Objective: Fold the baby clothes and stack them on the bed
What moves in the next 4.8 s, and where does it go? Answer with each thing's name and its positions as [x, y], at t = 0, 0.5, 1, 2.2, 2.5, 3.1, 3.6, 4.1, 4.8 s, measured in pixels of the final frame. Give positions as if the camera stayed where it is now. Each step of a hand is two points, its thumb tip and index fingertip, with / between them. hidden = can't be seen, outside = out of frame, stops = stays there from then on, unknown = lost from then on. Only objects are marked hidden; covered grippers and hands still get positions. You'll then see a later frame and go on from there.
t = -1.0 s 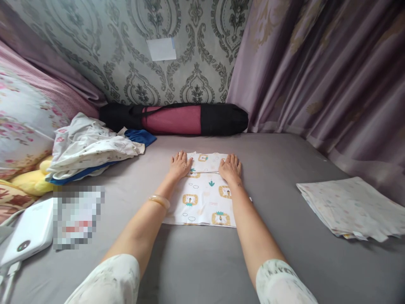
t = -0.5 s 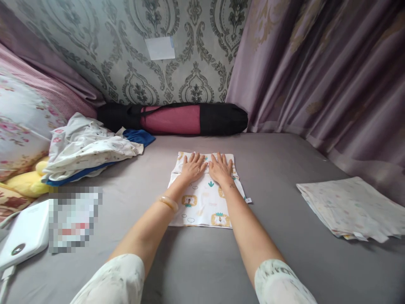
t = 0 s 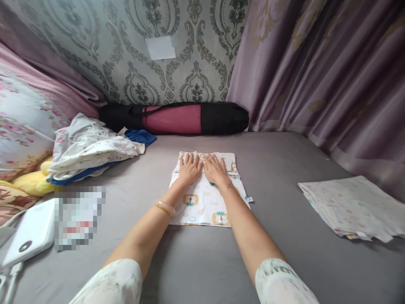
white lion-print baby garment: [206, 189] [206, 189] [206, 189] [206, 189] [206, 189] [206, 190] [207, 190] [207, 187] [208, 173]
left hand: [201, 163]/[198, 156] [201, 168]/[198, 159] [193, 172]/[189, 163] [181, 215]/[185, 199] [166, 226]/[173, 218] [159, 223]/[169, 222] [165, 214]/[170, 213] [167, 208]/[169, 208] [174, 165]/[173, 168]
right hand: [205, 164]/[204, 157] [204, 170]/[204, 161] [218, 175]/[218, 166] [232, 215]/[225, 199] [249, 230]/[238, 220] [259, 229]/[239, 221] [258, 224]/[241, 217] [254, 220]/[243, 215] [244, 169]/[241, 168]

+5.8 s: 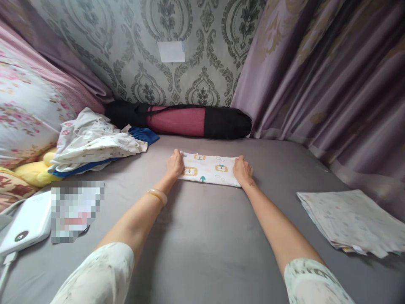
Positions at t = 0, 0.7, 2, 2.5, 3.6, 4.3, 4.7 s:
left hand: [182, 154]/[180, 155] [205, 163]/[203, 155] [204, 166]/[200, 158] [201, 164]/[196, 156] [192, 159]/[186, 153] [193, 159]/[189, 153] [193, 162]/[191, 159]
right hand: [238, 160]/[239, 160] [216, 162]/[215, 154] [209, 167]/[210, 159] [214, 166]/[216, 158] [223, 162]/[231, 157] [219, 163]/[223, 156] [218, 165]/[221, 158]

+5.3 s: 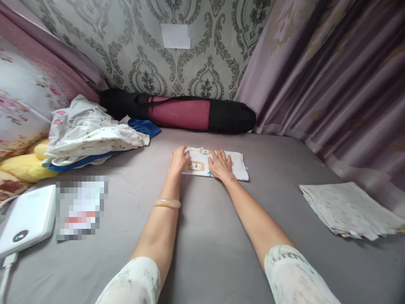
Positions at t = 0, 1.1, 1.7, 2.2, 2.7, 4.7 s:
left hand: [187, 152]/[188, 148] [179, 149]/[182, 146] [178, 148]/[181, 145] [197, 152]/[200, 148] [208, 159]/[205, 152] [191, 150]/[195, 148]

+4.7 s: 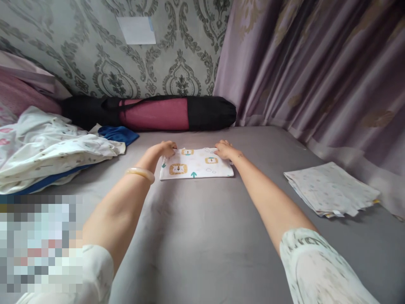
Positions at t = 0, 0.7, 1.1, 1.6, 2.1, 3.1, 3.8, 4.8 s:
white lion-print baby garment: [197, 163] [198, 151] [201, 178] [200, 190] stops
right hand: [215, 152]/[214, 149] [226, 143]/[223, 139] [236, 175]/[229, 173] [243, 203]/[229, 202] [199, 185]/[196, 171] [209, 180]/[209, 168] [223, 177]/[224, 166] [205, 187]/[204, 174]

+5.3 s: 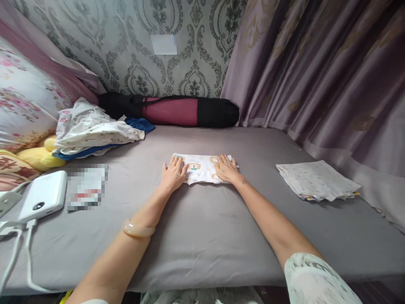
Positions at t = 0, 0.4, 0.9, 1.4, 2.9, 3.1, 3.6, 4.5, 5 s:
left hand: [187, 166]/[183, 159] [185, 165]/[182, 159] [180, 164]/[180, 157] [176, 165]/[178, 157] [162, 163]/[164, 156] [162, 163]/[164, 155] [185, 166]/[185, 159] [191, 170]/[189, 163] [186, 168]/[182, 161]
right hand: [215, 162]/[217, 156] [209, 164]/[211, 157] [202, 164]/[204, 157] [194, 164]/[196, 156] [169, 163]/[172, 155] [167, 166]/[169, 158] [191, 165]/[192, 157] [215, 163]/[217, 157] [222, 165]/[224, 158]

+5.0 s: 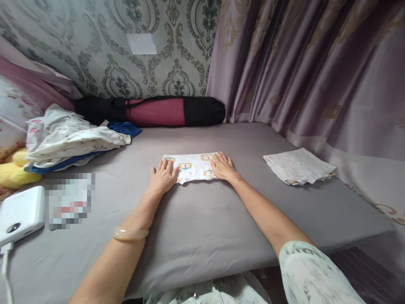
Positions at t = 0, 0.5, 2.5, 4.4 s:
white lion-print baby garment: [194, 167] [194, 167] [233, 154] [296, 164]
left hand: [176, 167]/[173, 161] [195, 173]/[191, 163] [216, 148]/[211, 152] [281, 168]/[277, 172]
right hand: [212, 161]/[215, 155] [198, 169]/[197, 160] [261, 148]/[262, 148] [318, 163]/[321, 159]

